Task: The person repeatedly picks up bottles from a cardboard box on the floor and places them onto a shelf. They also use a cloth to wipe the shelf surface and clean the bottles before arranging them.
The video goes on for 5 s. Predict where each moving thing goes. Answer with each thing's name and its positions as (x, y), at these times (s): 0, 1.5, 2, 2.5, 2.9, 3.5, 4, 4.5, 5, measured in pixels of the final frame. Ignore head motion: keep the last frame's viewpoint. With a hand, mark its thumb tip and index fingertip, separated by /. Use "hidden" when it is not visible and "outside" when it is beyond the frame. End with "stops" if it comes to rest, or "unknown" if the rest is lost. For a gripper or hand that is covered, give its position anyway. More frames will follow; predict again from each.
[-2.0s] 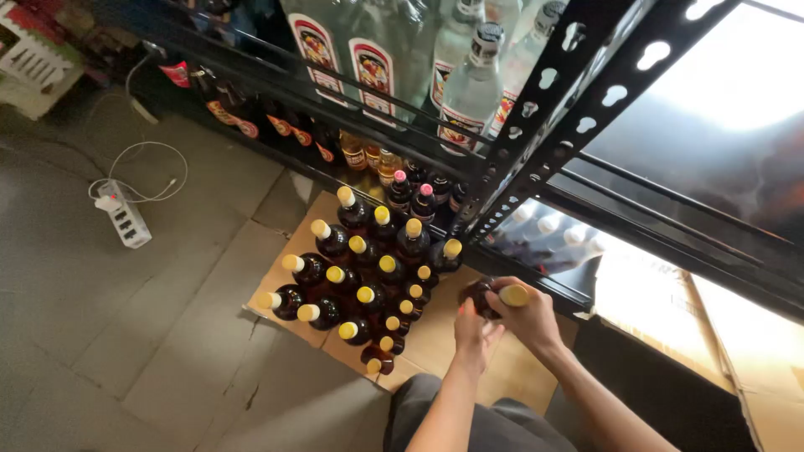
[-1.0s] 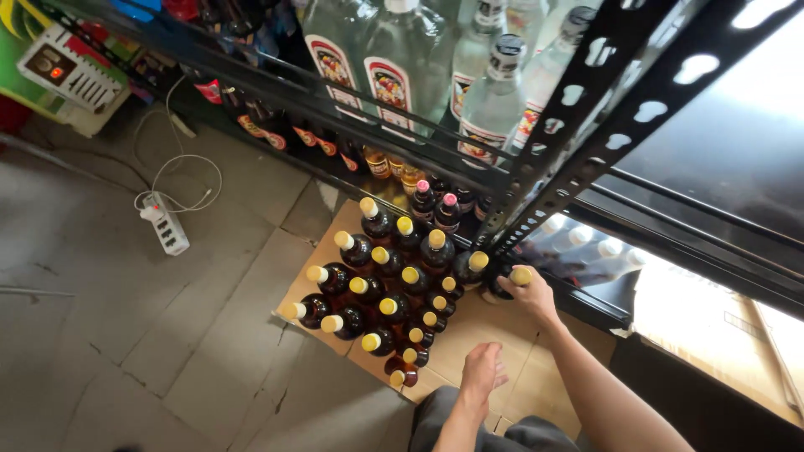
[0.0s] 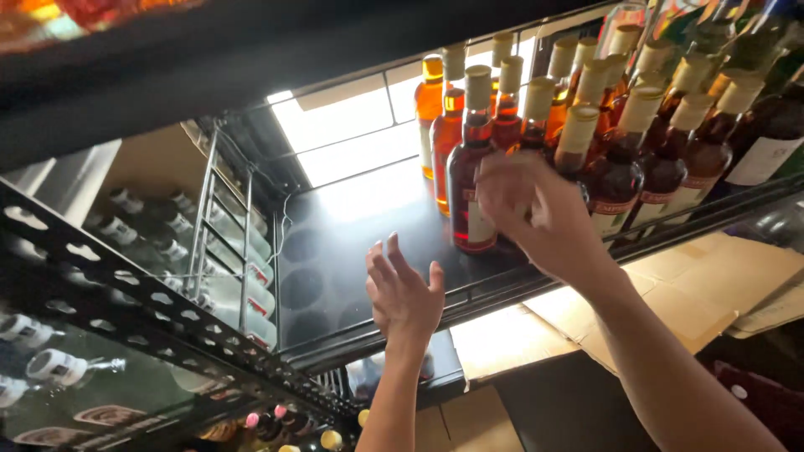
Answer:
amber liquor bottle with gold cap: (472, 182) (384, 213) (354, 232) (365, 231) (390, 228) (376, 231) (378, 229) (359, 348) outside
left hand: (436, 265)/(390, 237) (433, 259)/(364, 220) (401, 250)/(331, 218) (411, 259)/(336, 220) (423, 266)/(355, 219) (416, 262)/(350, 220) (415, 265)/(358, 228) (449, 341)/(334, 264) outside
right hand: (484, 206)/(487, 170) (370, 188)/(392, 152) (337, 200)/(359, 160) (352, 205)/(370, 191) (378, 206)/(400, 194) (363, 206)/(390, 191) (362, 211)/(390, 196) (338, 344)/(371, 239) outside

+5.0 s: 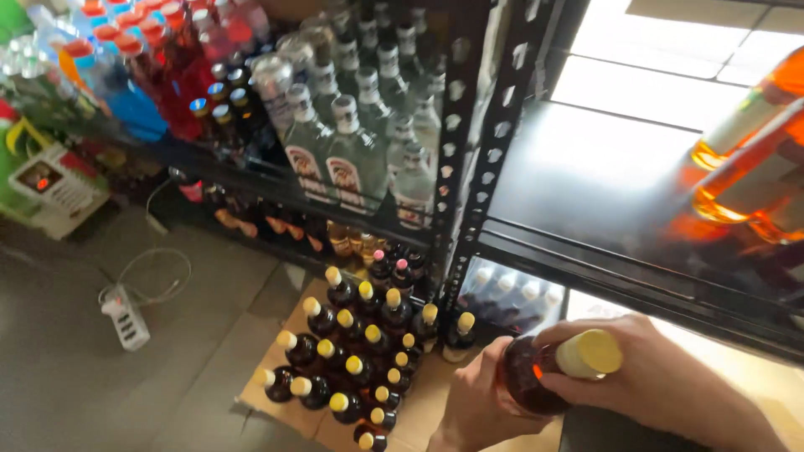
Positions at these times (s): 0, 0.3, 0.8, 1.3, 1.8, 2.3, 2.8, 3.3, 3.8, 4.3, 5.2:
amber liquor bottle with gold cap: (543, 370) (474, 385) (460, 374) (454, 369) stops
left hand: (557, 414)/(512, 340) (475, 414)/(431, 365) (441, 431)/(409, 392) (462, 398)/(435, 352) (460, 360)/(458, 332) (713, 238)/(710, 192) (780, 254)/(763, 181) (781, 252)/(758, 182) outside/(756, 92) (799, 199)/(743, 108) outside/(802, 165)
right hand: (542, 384)/(535, 348) (464, 390)/(462, 374) (446, 369)/(450, 358) (444, 361)/(447, 350) (450, 371)/(463, 348) (662, 331)/(652, 325) outside outside outside outside outside

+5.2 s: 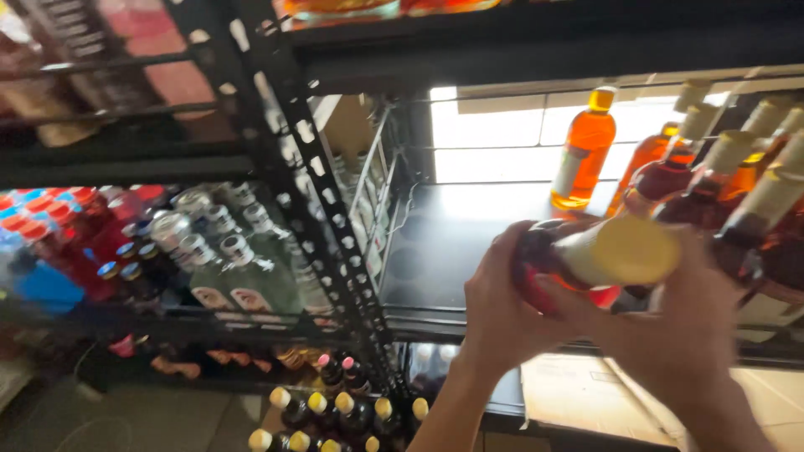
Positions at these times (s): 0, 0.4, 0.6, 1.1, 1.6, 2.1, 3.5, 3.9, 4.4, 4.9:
amber liquor bottle with gold cap: (572, 264) (523, 437) outside outside outside outside hidden hidden hidden hidden
amber liquor bottle with gold cap: (583, 153) (583, 153) (583, 153) (583, 153) (583, 153) (583, 153) (583, 153) (583, 153) (619, 171) (566, 198)
left hand: (593, 303)/(525, 229) outside/(454, 388) outside/(418, 451) outside outside outside (541, 260)/(506, 222) (620, 245)/(597, 195) (626, 236)/(596, 184) (615, 236)/(587, 186)
right hand: (557, 290)/(640, 208) outside/(464, 424) outside outside outside outside (548, 323)/(538, 325) (608, 169)/(632, 148) (603, 112)/(641, 89) (570, 135)/(585, 121)

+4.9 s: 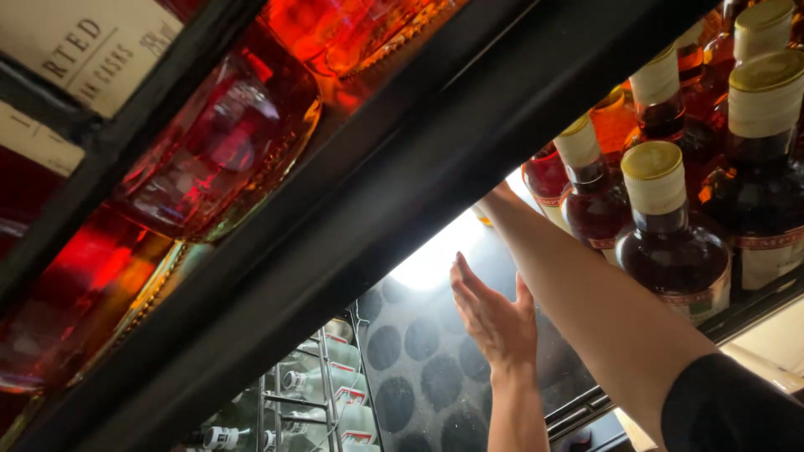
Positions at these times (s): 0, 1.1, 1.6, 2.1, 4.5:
amber liquor bottle with gold cap: (485, 213) (427, 311) outside outside hidden
left hand: (524, 276)/(455, 254) (481, 370)/(391, 359) unknown
right hand: (433, 171)/(437, 149) (383, 413)/(388, 356) outside unknown

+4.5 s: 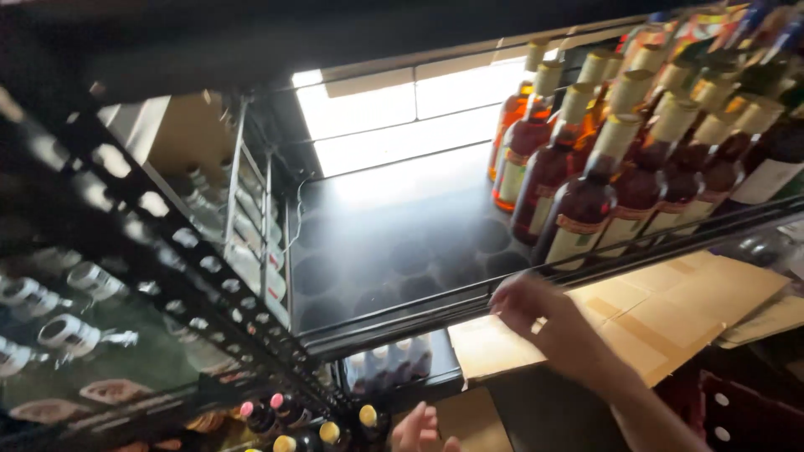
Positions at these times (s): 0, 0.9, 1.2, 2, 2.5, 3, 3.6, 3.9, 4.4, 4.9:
amber liquor bottle with gold cap: (580, 213) (586, 187) (588, 176) (450, 408) (410, 418) (405, 406) (412, 403) stops
right hand: (499, 317)/(499, 305) (581, 160)/(598, 142) (583, 145)/(603, 123) (441, 419)/(442, 405) (409, 426)/(403, 413) (404, 417)/(400, 400) outside outside outside (412, 430)/(428, 396)

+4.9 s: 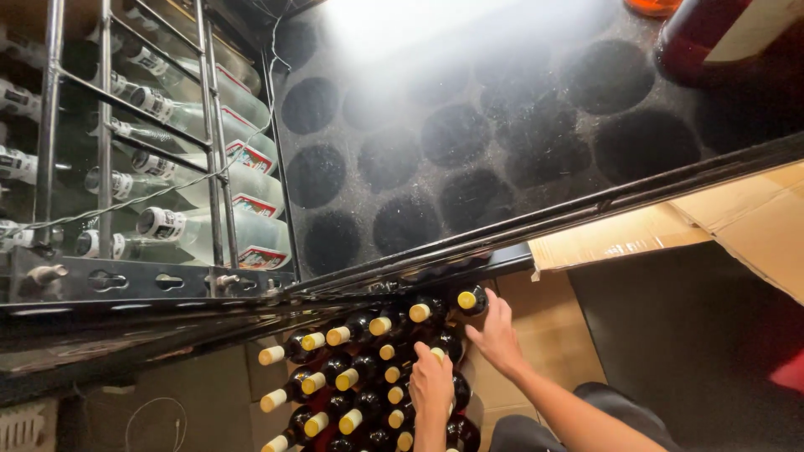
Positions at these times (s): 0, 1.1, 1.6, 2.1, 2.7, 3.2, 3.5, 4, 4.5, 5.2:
amber liquor bottle with gold cap: (729, 40) (729, 40) (729, 40) outside hidden outside (583, 417) (490, 367) (472, 355) (475, 388)
left hand: (446, 354)/(427, 355) (448, 360)/(425, 354) (670, 301)/(627, 258) outside unknown
right hand: (470, 326)/(491, 289) (454, 307)/(468, 283) (579, 367)/(559, 350) outside unknown

